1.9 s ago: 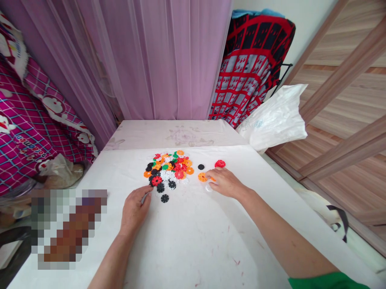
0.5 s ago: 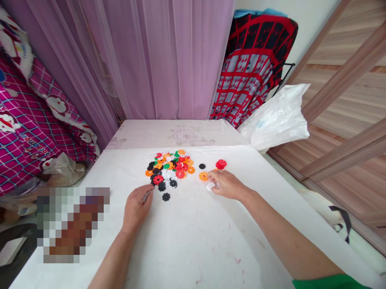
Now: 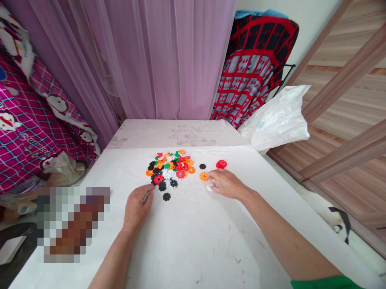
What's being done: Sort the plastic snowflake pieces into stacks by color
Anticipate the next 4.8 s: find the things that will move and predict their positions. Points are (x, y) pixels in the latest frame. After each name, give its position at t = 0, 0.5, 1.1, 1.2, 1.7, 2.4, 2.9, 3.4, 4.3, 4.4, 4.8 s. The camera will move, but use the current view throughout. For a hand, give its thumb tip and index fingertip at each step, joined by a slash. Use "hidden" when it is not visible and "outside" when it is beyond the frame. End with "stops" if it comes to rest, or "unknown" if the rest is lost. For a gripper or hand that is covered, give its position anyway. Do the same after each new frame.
white snowflake piece: hidden hidden (175, 186) (175, 186) (182, 183) (213, 185) (211, 187) hidden hidden hidden hidden
right hand: (214, 185)/(208, 181) (176, 187)/(171, 185) (180, 188)/(175, 187) (178, 188)/(172, 186) (184, 188)/(178, 177) (218, 187)/(209, 179) (215, 187)/(207, 178) (183, 178)/(178, 176) (178, 180)/(174, 176) stops

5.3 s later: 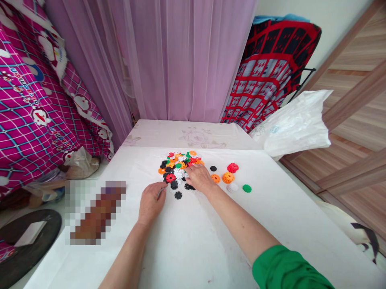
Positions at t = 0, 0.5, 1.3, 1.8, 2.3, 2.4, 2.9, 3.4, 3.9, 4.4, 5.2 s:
white snowflake piece: (186, 174) (220, 178) (222, 187) hidden hidden hidden hidden hidden hidden hidden hidden
white snowflake piece: hidden hidden hidden hidden hidden hidden (196, 179) (220, 175) (222, 186) stops
right hand: (188, 178)/(186, 174) (222, 182)/(218, 172) (227, 189)/(220, 181) (204, 182)/(199, 181) (191, 182)/(188, 176) (192, 182)/(188, 175) (197, 183)/(195, 176) (219, 179)/(214, 166) (225, 189)/(216, 177) (226, 191)/(214, 183) (193, 184)/(188, 179)

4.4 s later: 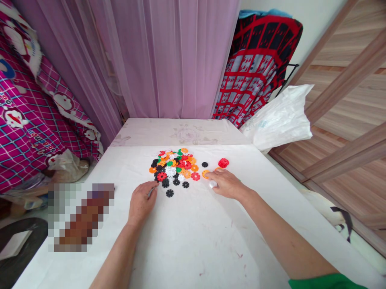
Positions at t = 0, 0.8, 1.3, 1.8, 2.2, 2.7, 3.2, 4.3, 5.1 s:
white snowflake piece: (182, 178) (181, 178) (202, 172) (214, 182) (213, 183) (213, 183) (213, 183) hidden hidden
white snowflake piece: hidden hidden hidden hidden hidden hidden (170, 174) (215, 182) (213, 184)
right hand: (217, 186)/(206, 179) (184, 181)/(180, 177) (204, 176)/(198, 166) (218, 184)/(210, 174) (219, 185)/(209, 173) (177, 177)/(171, 174) (172, 178)/(170, 175) (221, 184)/(215, 176) (222, 192)/(217, 195)

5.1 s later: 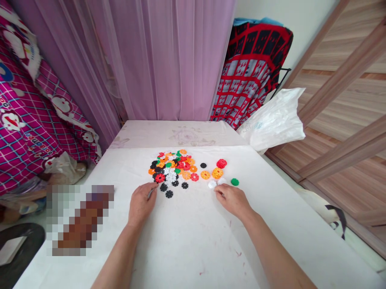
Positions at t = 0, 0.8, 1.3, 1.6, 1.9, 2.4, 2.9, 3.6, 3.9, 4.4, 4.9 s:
white snowflake piece: hidden hidden hidden (165, 189) (167, 189) (216, 181) (213, 182) hidden hidden hidden hidden
white snowflake piece: hidden hidden hidden hidden hidden (187, 186) (187, 186) (187, 186) (186, 185) (217, 176) (212, 181)
left hand: (154, 190)/(159, 187) (151, 189)/(157, 185) (153, 190)/(158, 185) (146, 188)/(151, 182) (147, 188)/(151, 181) (148, 189)/(153, 183) stops
right hand: (220, 193)/(216, 195) (172, 192)/(167, 187) (183, 194)/(179, 190) (167, 193)/(166, 188) (169, 192)/(167, 185) (220, 184)/(218, 175) (217, 184)/(214, 178) (193, 189)/(185, 186) (190, 189)/(183, 183) (219, 179)/(214, 168) (218, 184)/(211, 174)

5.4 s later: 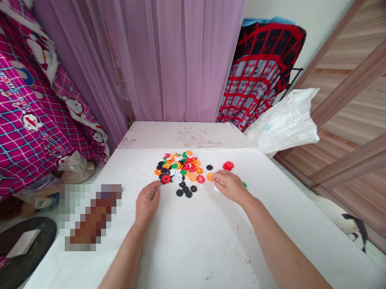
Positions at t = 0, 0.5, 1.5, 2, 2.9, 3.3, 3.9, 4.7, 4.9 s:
white snowflake piece: hidden (187, 181) (221, 183) stops
right hand: (217, 181)/(210, 181) (190, 183)/(184, 181) (226, 185)/(221, 174) (227, 183)/(222, 176) (204, 200)/(200, 193) (235, 192)/(236, 182) (231, 192)/(230, 182) (226, 186)/(230, 178) (226, 186)/(229, 178)

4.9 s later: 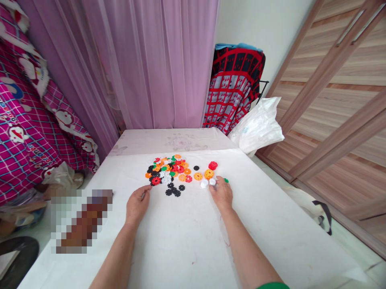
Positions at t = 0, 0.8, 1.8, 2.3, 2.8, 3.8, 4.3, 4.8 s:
black snowflake piece: (182, 188) (182, 188) (180, 190) (199, 164) (197, 168) stops
black snowflake piece: (177, 193) (177, 193) (177, 193) (177, 193) (177, 193) (170, 190) (171, 189) (178, 183)
left hand: (147, 192)/(151, 188) (159, 199)/(161, 190) (151, 182)/(152, 177) (149, 180)/(150, 177) (150, 180)/(150, 178) (146, 179)/(146, 177) stops
right hand: (212, 185)/(215, 178) (187, 195)/(184, 189) (182, 192)/(181, 184) (199, 166)/(201, 158) (198, 169)/(198, 162) (172, 193)/(167, 188) (172, 191)/(169, 189) (178, 185)/(178, 176)

